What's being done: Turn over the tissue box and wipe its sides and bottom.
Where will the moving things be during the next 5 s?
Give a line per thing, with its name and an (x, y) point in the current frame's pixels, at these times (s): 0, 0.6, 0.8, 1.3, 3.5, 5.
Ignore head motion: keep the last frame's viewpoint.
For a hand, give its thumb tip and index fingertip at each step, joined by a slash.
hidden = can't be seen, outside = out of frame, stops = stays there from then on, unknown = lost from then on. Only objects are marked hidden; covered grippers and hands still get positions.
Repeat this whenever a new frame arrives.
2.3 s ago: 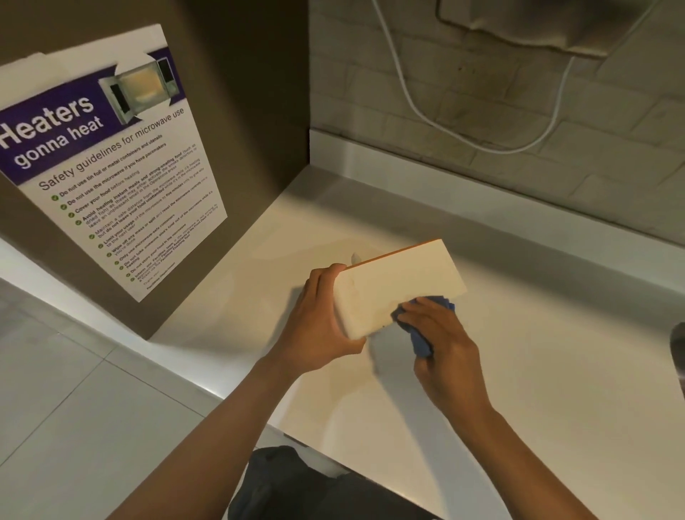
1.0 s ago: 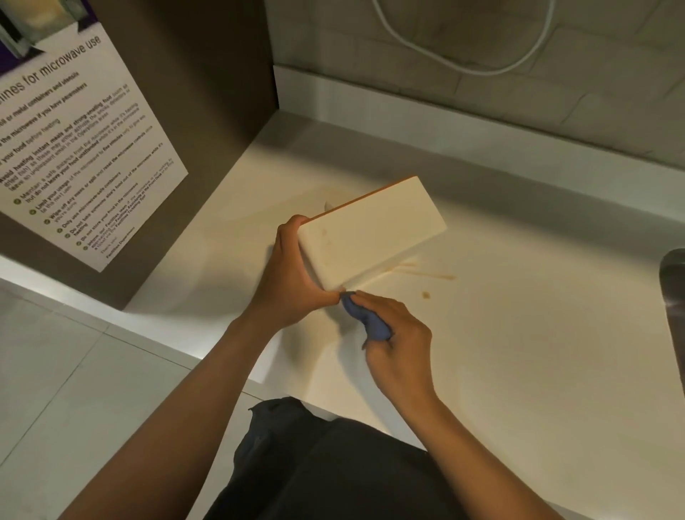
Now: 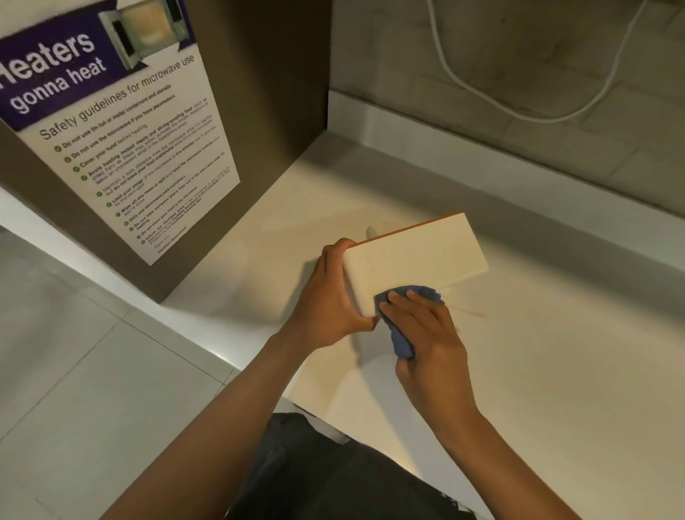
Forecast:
white tissue box with wooden lid: (414, 263) (410, 258) (414, 262) (417, 264) (420, 261) (431, 216)
blue cleaning cloth: (405, 315) (399, 299) (388, 317) (401, 300) (386, 299) (457, 303)
left hand: (383, 319)/(354, 244) (382, 315)/(352, 242) (383, 318)/(356, 246) (380, 321)/(357, 248) (387, 319)/(360, 250) (386, 287)/(347, 189)
right hand: (388, 325)/(392, 300) (384, 302)/(389, 285) (367, 328)/(367, 307) (389, 300)/(385, 290) (371, 321)/(365, 298) (462, 303)/(470, 279)

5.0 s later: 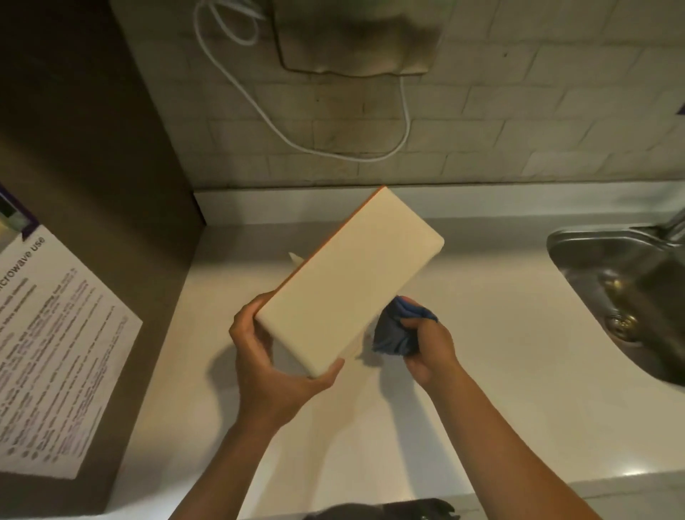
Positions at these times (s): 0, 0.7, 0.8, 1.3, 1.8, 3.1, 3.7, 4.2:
white tissue box with wooden lid: (349, 281) (361, 302) (355, 302) (341, 295) stops
blue cleaning cloth: (399, 327) (381, 344) (375, 347) (370, 337) (386, 324) (394, 318) (380, 310) (390, 302)
left hand: (344, 356)/(271, 294) (350, 379)/(300, 287) (354, 368)/(304, 284) (347, 360)/(292, 270) (341, 352)/(294, 273) (356, 348)/(310, 271) stops
right hand: (403, 324)/(398, 303) (386, 329)/(371, 327) (381, 323)/(364, 314) (377, 319)/(365, 315) (380, 316)/(365, 286) (392, 319)/(386, 295) (379, 316)/(369, 290) (391, 299)/(381, 279)

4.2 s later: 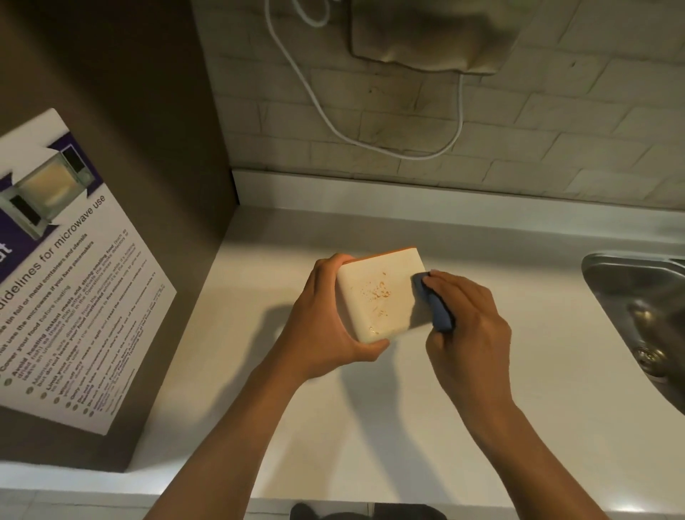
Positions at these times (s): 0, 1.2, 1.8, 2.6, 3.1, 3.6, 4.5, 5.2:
blue cleaning cloth: (437, 303) (427, 290) (407, 281) (404, 289) (391, 290) (384, 296) (378, 284) (401, 281)
right hand: (440, 301)/(429, 279) (425, 290)/(414, 267) (395, 283)/(389, 267) (395, 294)/(386, 273) (380, 304)/(369, 277) (371, 309)/(359, 289) (366, 286)/(357, 273) (396, 282)/(376, 271)

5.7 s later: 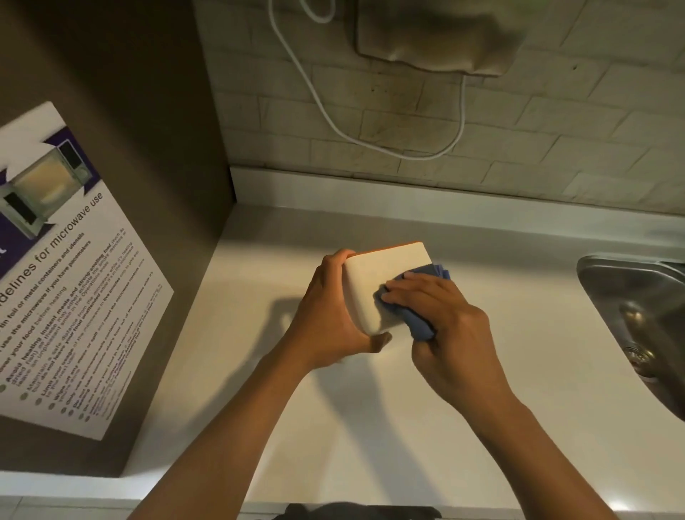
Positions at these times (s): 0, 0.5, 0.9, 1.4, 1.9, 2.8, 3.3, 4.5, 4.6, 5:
white tissue box with wooden lid: (389, 287) (391, 287) (392, 287) (399, 290) (380, 291) (356, 291) (344, 316) (350, 333) (351, 334) (354, 318)
blue cleaning cloth: (414, 301) (414, 309) (410, 318) (398, 325) (459, 323) (433, 324) (370, 359) (419, 339) (415, 347) (357, 418)
left hand: (392, 340)/(357, 254) (392, 338)/(358, 254) (395, 338)/(356, 255) (402, 327)/(368, 257) (386, 335)/(342, 255) (354, 350)/(317, 262) (325, 377)/(286, 285) (328, 400)/(295, 310) (329, 401)/(299, 308) (327, 378)/(299, 296)
right hand: (410, 308)/(386, 294) (413, 315)/(386, 304) (401, 325)/(379, 312) (383, 341)/(371, 327) (467, 322)/(456, 294) (435, 333)/(425, 294) (377, 353)/(353, 338) (424, 350)/(419, 313) (420, 356)/(413, 319) (367, 417)/(340, 365)

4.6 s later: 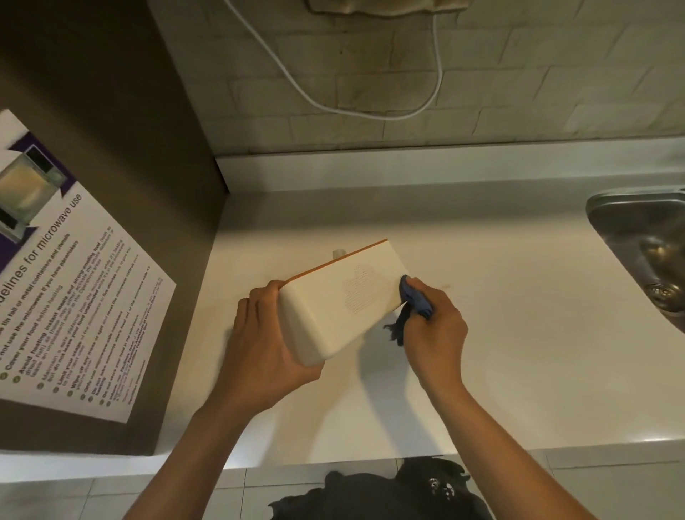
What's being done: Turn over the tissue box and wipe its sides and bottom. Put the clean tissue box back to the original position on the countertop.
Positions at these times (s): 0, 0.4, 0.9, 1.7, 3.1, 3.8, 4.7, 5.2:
white tissue box with wooden lid: (342, 299) (345, 285) (350, 295) (351, 300) (380, 288) (370, 279) stops
blue cleaning cloth: (411, 306) (347, 373) (354, 299) (361, 294) (460, 305) (447, 317) (490, 294) (482, 303)
left hand: (331, 365)/(287, 280) (327, 345)/(288, 270) (329, 362)/(294, 281) (331, 365)/(295, 286) (336, 330)/(340, 259) (320, 312)/(315, 245) (315, 287)/(321, 279) (313, 287)/(318, 277)
right hand: (417, 314)/(406, 278) (358, 372)/(325, 326) (358, 303)/(342, 274) (358, 296)/(345, 276) (464, 300)/(458, 273) (455, 308)/(426, 286) (499, 304)/(480, 275) (464, 314)/(472, 293)

